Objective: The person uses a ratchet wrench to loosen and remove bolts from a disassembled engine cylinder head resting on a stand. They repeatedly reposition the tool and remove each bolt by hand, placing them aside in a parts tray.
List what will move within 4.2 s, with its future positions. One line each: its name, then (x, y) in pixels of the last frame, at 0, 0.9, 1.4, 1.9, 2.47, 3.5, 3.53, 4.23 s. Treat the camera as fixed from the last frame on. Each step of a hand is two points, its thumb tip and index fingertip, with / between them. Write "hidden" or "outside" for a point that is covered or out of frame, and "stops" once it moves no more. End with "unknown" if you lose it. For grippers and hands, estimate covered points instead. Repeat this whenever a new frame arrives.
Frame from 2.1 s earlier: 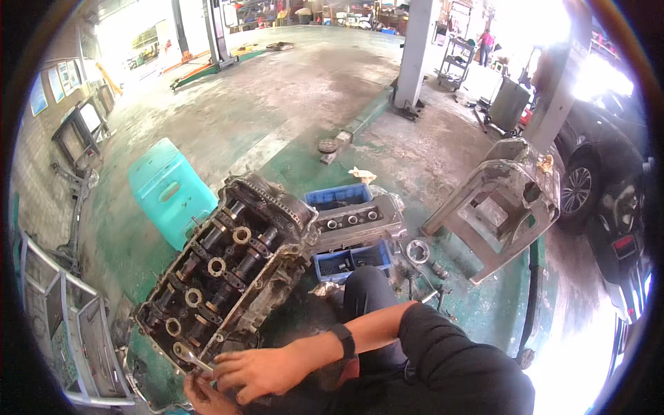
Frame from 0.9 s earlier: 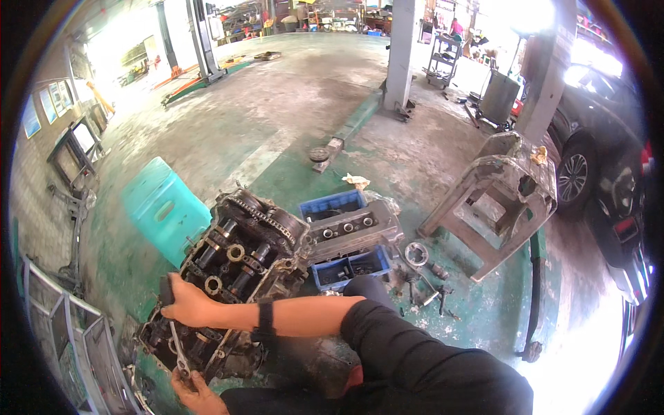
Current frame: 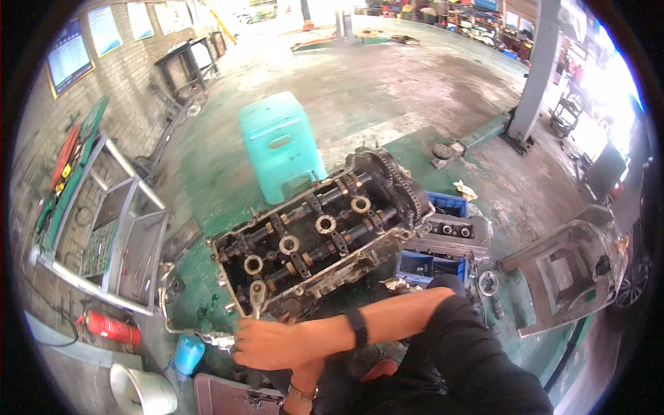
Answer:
ratchet wrench with black grip: (255, 317) (302, 279) (320, 269) (367, 246) stops
left hand: (317, 337)/(300, 325) (251, 296)/(244, 287) (233, 297)/(231, 287) (250, 303)/(244, 294) (248, 297)/(240, 301) stops
right hand: (256, 361)/(253, 355) (332, 272)/(312, 265) (366, 242)/(333, 253) (421, 212)/(391, 221) stops

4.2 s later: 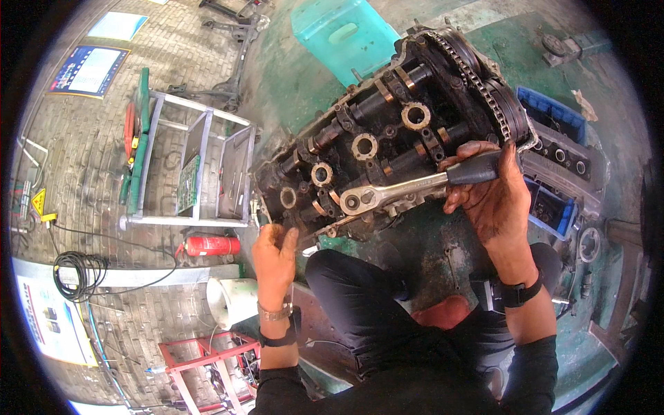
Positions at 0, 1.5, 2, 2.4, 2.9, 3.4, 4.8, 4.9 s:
ratchet wrench with black grip: (423, 184) (422, 187) (424, 187) (425, 188) (427, 189) (426, 191) (421, 210) (421, 216)
right hand: (514, 141)/(465, 146) (517, 143)/(458, 149) (515, 143)/(460, 149) (516, 146)/(463, 149) (513, 145)/(466, 153) (513, 147)/(466, 154) (497, 156)/(455, 172) (492, 161)/(450, 177)

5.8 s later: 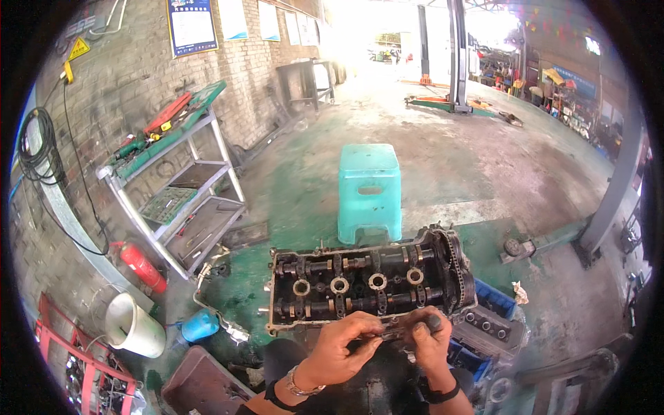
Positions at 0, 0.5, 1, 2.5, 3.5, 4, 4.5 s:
ratchet wrench with black grip: (407, 331) (458, 321) (509, 376) (485, 396) (392, 309) (359, 300) (334, 305)
left hand: (379, 341)/(380, 328) (414, 343)/(418, 315) (249, 291)/(246, 284) (260, 308)/(249, 299) (286, 314)/(282, 299) (292, 298)/(293, 285) (295, 296)/(298, 285)
right hand: (414, 325)/(405, 324) (459, 323)/(471, 319) (507, 360)/(507, 361) (489, 379)/(490, 381) (462, 289)/(419, 300) (418, 297)/(379, 296) (389, 316)/(357, 307)

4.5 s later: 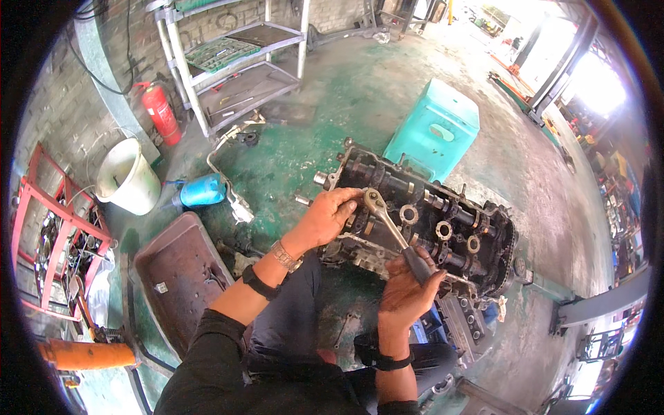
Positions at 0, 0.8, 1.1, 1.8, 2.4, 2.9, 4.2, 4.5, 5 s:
ratchet wrench with black grip: (397, 234) (387, 247) (385, 250) (406, 239) (405, 224) (428, 255) (422, 266) stops
left hand: (355, 204)/(361, 192) (369, 199)/(370, 196) (372, 200)/(370, 198) (368, 202)/(368, 202) (364, 191)/(364, 195) (356, 211)/(357, 206) (349, 202)/(342, 200) stops
right hand: (449, 274)/(419, 248) (412, 295)/(408, 265) (387, 284)/(397, 271) (418, 257)/(426, 249) (412, 243)/(421, 228) (425, 272)/(435, 264) (421, 285)/(432, 273) stops

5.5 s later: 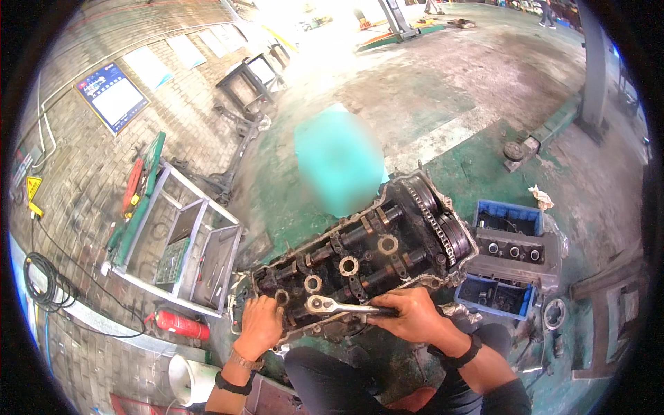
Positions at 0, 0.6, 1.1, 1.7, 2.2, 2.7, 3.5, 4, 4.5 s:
ratchet wrench with black grip: (356, 308) (361, 305) (364, 300) (362, 304) (361, 306) (357, 311) (343, 342) stops
right hand: (371, 321)/(374, 303) (377, 319)/(380, 302) (380, 314)/(382, 298) (379, 316)/(381, 301) (377, 318)/(378, 303) (376, 322)/(376, 305) (360, 349)/(358, 335) stops

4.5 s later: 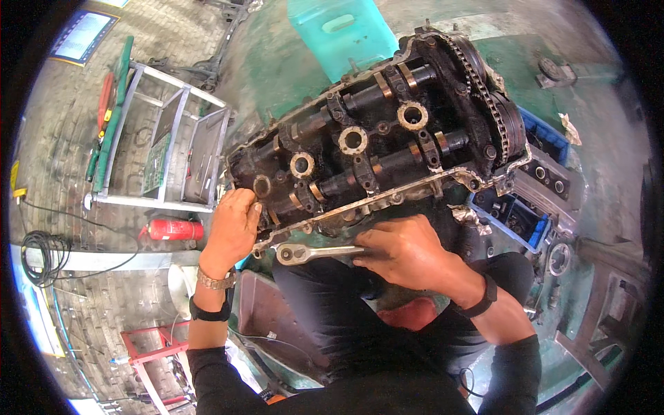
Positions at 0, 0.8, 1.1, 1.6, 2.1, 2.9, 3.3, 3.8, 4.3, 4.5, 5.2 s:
ratchet wrench with black grip: (342, 250) (356, 218) (338, 219) (328, 223) (305, 244) (269, 254) (284, 250) (296, 178) (257, 164) (277, 202) (277, 252)
left hand: (258, 205)/(251, 204) (266, 204)/(267, 195) (247, 200)/(251, 189) (226, 209)/(231, 198) (257, 203)/(255, 183) (255, 199)/(264, 181) (253, 197)/(261, 185) (253, 197)/(260, 187) (244, 199)/(253, 187) (245, 200)/(256, 190) (252, 199)/(259, 191)
right hand: (361, 264)/(363, 245) (369, 245)/(370, 223) (350, 251)/(351, 229) (334, 253)/(340, 229) (313, 273)/(314, 242) (266, 290)/(274, 246) (293, 293)/(298, 253) (326, 164)/(338, 136) (262, 124)/(273, 105) (306, 193)/(328, 173) (292, 302)/(296, 263)

